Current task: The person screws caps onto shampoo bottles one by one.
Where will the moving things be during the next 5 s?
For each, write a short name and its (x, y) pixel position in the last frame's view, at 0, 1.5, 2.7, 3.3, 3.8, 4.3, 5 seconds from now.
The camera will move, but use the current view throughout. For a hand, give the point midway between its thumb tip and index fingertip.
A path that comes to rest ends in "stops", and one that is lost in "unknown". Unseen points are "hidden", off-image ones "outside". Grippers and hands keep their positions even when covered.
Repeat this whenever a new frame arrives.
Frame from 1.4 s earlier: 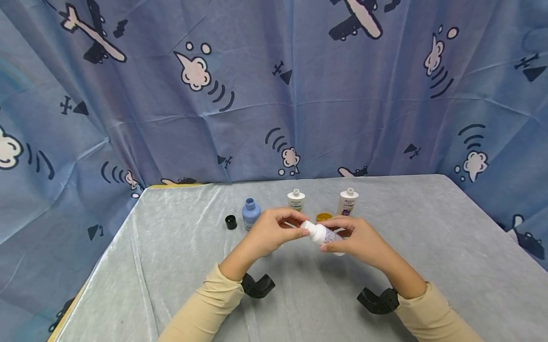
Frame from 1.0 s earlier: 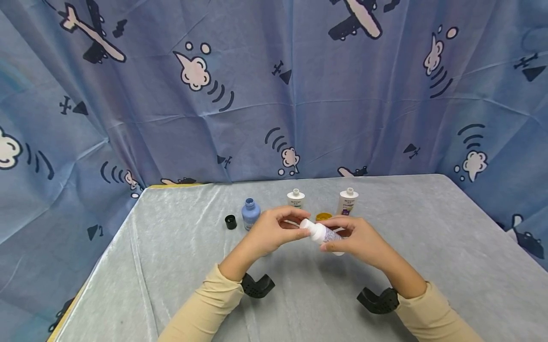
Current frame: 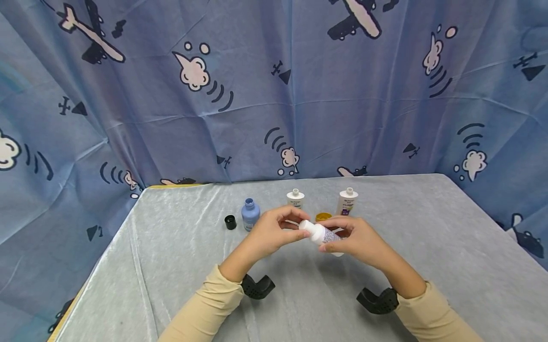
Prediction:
white bottle cap: (307, 226) (307, 225) (309, 225) (317, 217) (327, 218) (331, 225) (331, 228)
left hand: (318, 226) (318, 225) (319, 226) (330, 218) (341, 217) (344, 225) (345, 228)
right hand: (326, 235) (327, 235) (326, 236) (329, 228) (334, 227) (335, 232) (336, 233)

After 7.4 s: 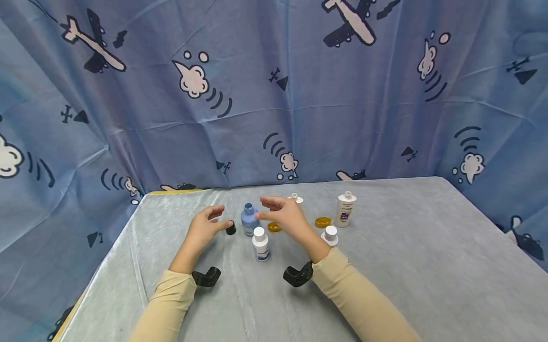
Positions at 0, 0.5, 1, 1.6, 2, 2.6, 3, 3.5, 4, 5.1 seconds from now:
blue shampoo bottle: (250, 219) (250, 219) (249, 219) (250, 219) (253, 209) (280, 202) (296, 213) (303, 221) (301, 228) (298, 232)
black bottle cap: (230, 228) (230, 228) (230, 226) (230, 226) (229, 225) (231, 214) (239, 208) (264, 205) (272, 207) (272, 212)
left hand: (237, 213) (240, 219) (242, 223) (242, 226) (240, 223) (243, 212) (249, 207) (274, 206) (284, 206) (279, 212)
right hand: (266, 205) (262, 210) (260, 214) (260, 216) (261, 207) (289, 199) (303, 208) (311, 215) (306, 221) (303, 229)

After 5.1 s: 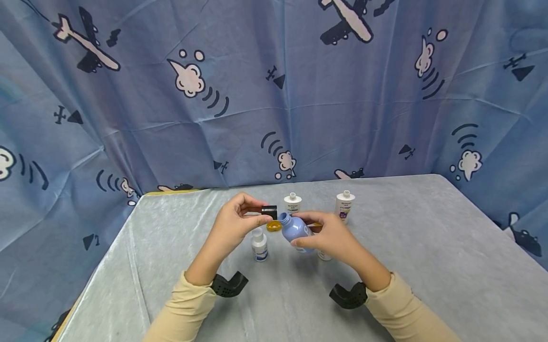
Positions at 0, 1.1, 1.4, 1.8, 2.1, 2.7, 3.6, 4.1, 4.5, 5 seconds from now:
black bottle cap: (270, 213) (278, 223) stops
left hand: (277, 212) (289, 219) (291, 222) (292, 223) (293, 221) (285, 223) stops

